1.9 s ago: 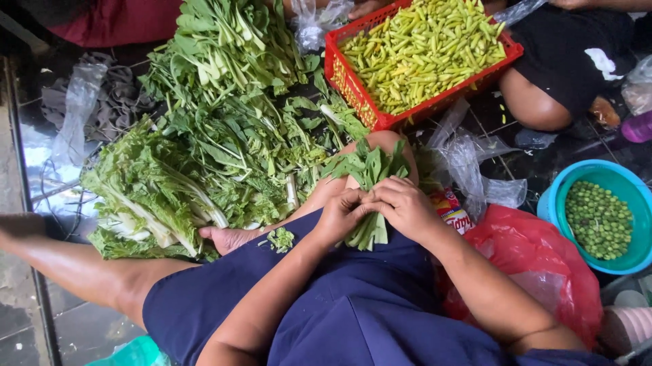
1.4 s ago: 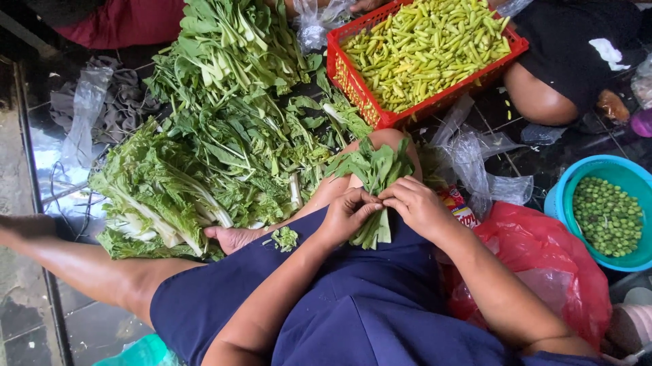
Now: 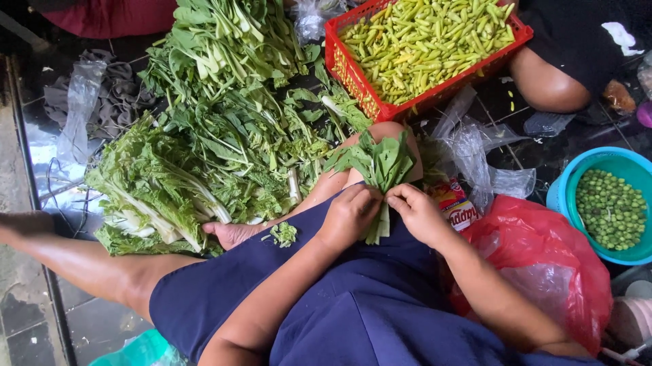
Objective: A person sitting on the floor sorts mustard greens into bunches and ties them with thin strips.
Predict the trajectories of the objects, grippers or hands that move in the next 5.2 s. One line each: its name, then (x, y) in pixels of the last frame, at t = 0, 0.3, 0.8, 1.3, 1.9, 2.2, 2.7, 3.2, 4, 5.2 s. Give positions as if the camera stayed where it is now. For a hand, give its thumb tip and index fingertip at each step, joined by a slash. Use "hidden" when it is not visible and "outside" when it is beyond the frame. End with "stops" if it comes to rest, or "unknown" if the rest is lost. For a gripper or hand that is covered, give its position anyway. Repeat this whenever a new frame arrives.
short bunch of mustard greens: (378, 177) (380, 178) (379, 180) (375, 183) (393, 30) (382, 56) stops
leafy bunch of mustard greens: hidden hidden hidden hidden hidden hidden hidden (247, 121) (256, 96) (255, 146)
left hand: (380, 199)/(380, 197) (386, 202)/(385, 196) (383, 208)/(375, 208) (368, 199)/(375, 199) (315, 196)/(315, 184) (295, 196)/(289, 189) (293, 199)/(290, 192) (293, 197)/(291, 191) (289, 198)/(287, 193) (285, 190)/(275, 189)
right hand: (388, 200)/(387, 201) (393, 197)/(388, 202) (395, 198)/(395, 192) (369, 219)/(395, 189) (399, 62)/(434, 20) (317, 115)/(324, 93) (262, 127)/(290, 116) (247, 149)/(263, 127) (248, 124)/(276, 99) (281, 172)/(283, 165)

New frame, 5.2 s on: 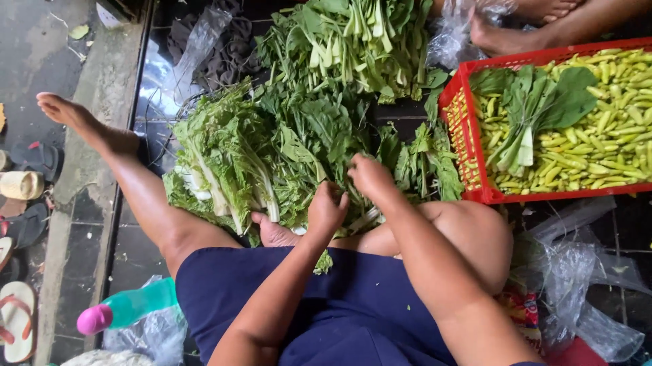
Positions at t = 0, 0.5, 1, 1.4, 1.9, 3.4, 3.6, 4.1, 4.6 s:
leafy bunch of mustard greens: (334, 137) (357, 135) (361, 127) (355, 137) (366, 118) (391, 124) (381, 136) (365, 112) (406, 126)
left hand: (346, 196)/(337, 189) (367, 186)/(359, 175) (359, 194)/(352, 197) (326, 172)/(310, 174) (296, 157)/(295, 160) (330, 177)/(325, 182) (330, 175)/(327, 179) (378, 161)/(372, 157) (331, 173)/(327, 175)
right hand: (350, 173)/(354, 166) (348, 161)/(364, 163) (362, 155)/(370, 164) (367, 157)/(371, 154) (374, 136)/(379, 139) (405, 120)/(405, 125) (384, 132)/(388, 139) (378, 131)/(383, 131) (399, 131)/(426, 130)

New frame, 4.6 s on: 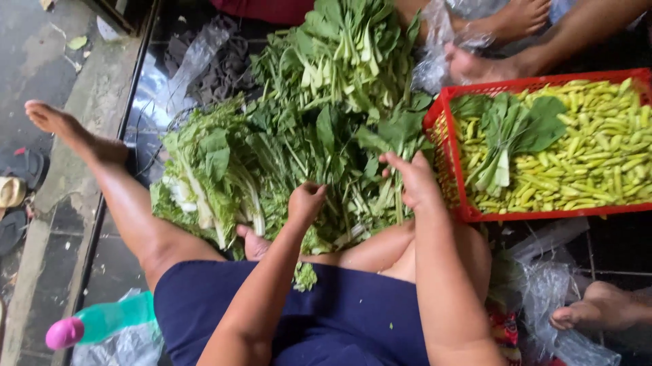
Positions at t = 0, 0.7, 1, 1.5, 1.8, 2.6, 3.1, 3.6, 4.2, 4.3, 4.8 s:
leafy bunch of mustard greens: (397, 147) (363, 144) (368, 160) (352, 170) (340, 196) (221, 251) (214, 238) (189, 229) (221, 235) (224, 233) (424, 248)
thin tying strip: hidden hidden hidden hidden hidden hidden hidden hidden (374, 146) (372, 148) (435, 270)
left hand: (325, 188)/(320, 190) (361, 191)/(355, 179) (347, 188)/(356, 191) (338, 170)/(360, 181) (311, 181)/(358, 201) (235, 259)/(244, 259) (223, 258)/(231, 257) (199, 254)/(203, 250) (229, 251)/(254, 242) (233, 252)/(257, 234) (437, 283)/(440, 275)
right hand: (390, 151)/(417, 152) (365, 163)/(383, 158) (372, 165)/(398, 163) (353, 222)/(365, 194) (350, 238)/(362, 202) (303, 223)/(304, 208) (383, 146)/(369, 138) (365, 139)/(367, 141) (393, 133)/(391, 126) (384, 167)/(381, 169) (444, 277)/(442, 270)

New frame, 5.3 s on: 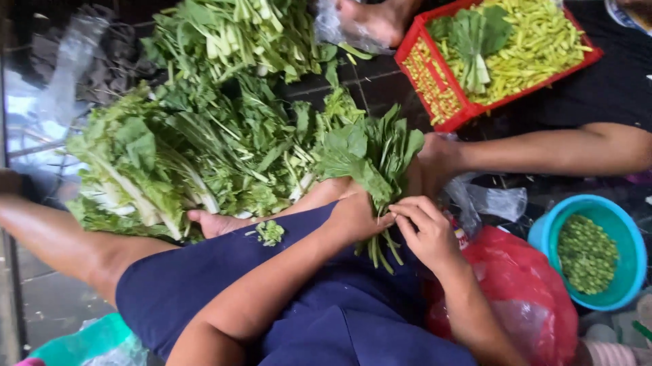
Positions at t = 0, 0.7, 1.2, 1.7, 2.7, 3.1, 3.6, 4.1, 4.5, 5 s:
leafy bunch of mustard greens: (375, 173) (398, 181) (401, 186) (404, 188) (399, 184) (402, 182) (394, 182) (403, 187) (398, 182) (394, 182)
thin tying strip: (385, 216) (380, 201) (392, 201) (410, 205) (404, 211) (399, 207) (413, 202) (397, 208) (409, 207) (395, 208)
left hand: (407, 207)/(378, 203) (368, 210)/(368, 197) (389, 206)/(376, 214) (397, 220)/(405, 211) (399, 224)/(402, 220) (392, 223)/(398, 223) (375, 210)/(376, 210) (398, 222)/(398, 216) (394, 209)/(393, 205) (389, 214)/(389, 205)
right hand: (395, 215)/(391, 208) (390, 211)/(384, 205) (401, 209)/(393, 203) (415, 216)/(413, 212) (399, 218)/(402, 211) (404, 213)/(401, 210) (413, 202)/(416, 204) (400, 210)/(402, 208) (407, 215)/(415, 210) (402, 210)/(400, 205)

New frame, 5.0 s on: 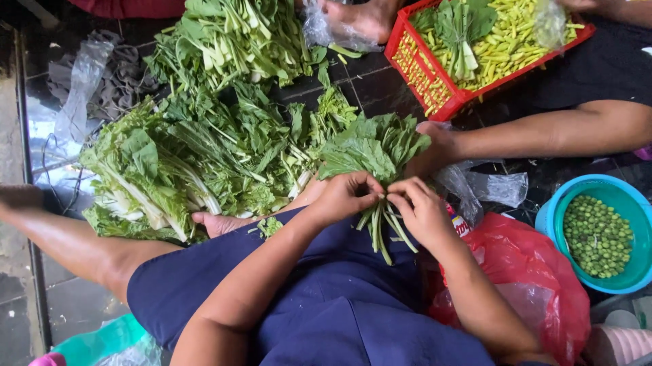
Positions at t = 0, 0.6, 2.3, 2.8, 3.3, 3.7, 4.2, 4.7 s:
leafy bunch of mustard greens: (377, 168) (356, 169) hidden (425, 5) stops
loose bunch of mustard greens: hidden hidden hidden hidden (308, 132) (301, 101) (303, 141) (277, 189)
left hand: (379, 202)/(379, 194) (381, 195)/(376, 193) (302, 208)/(293, 185) (270, 194)/(263, 180) (279, 185)/(272, 173) (283, 185)/(279, 174) (284, 187)/(282, 178) (284, 180)/(302, 184)

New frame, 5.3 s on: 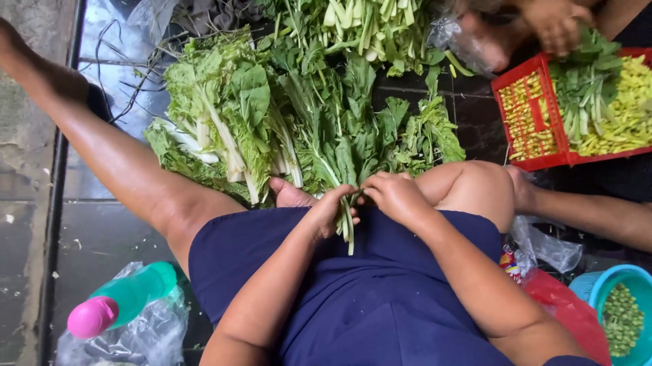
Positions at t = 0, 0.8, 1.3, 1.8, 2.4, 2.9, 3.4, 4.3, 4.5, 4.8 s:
loose bunch of mustard greens: (339, 178) (275, 77) (256, 129) (263, 125) (270, 121) (254, 121) (254, 122) (290, 123) stops
left hand: (359, 188)/(356, 194) (309, 128)/(303, 159) (297, 147)/(297, 164) (306, 139)/(312, 147) (312, 138)/(311, 152) (295, 140)/(304, 140) (295, 133)/(301, 136) (334, 152)/(335, 151) (333, 155)/(334, 154) (334, 148)/(329, 152)
right hand: (367, 190)/(366, 188) (453, 166)/(455, 154) (335, 117)/(329, 112) (362, 105)/(361, 102) (334, 137)/(331, 132) (324, 127)/(334, 97) (383, 91)/(389, 81) (314, 118)/(327, 115) (319, 130)/(321, 107) (321, 136)/(323, 133)

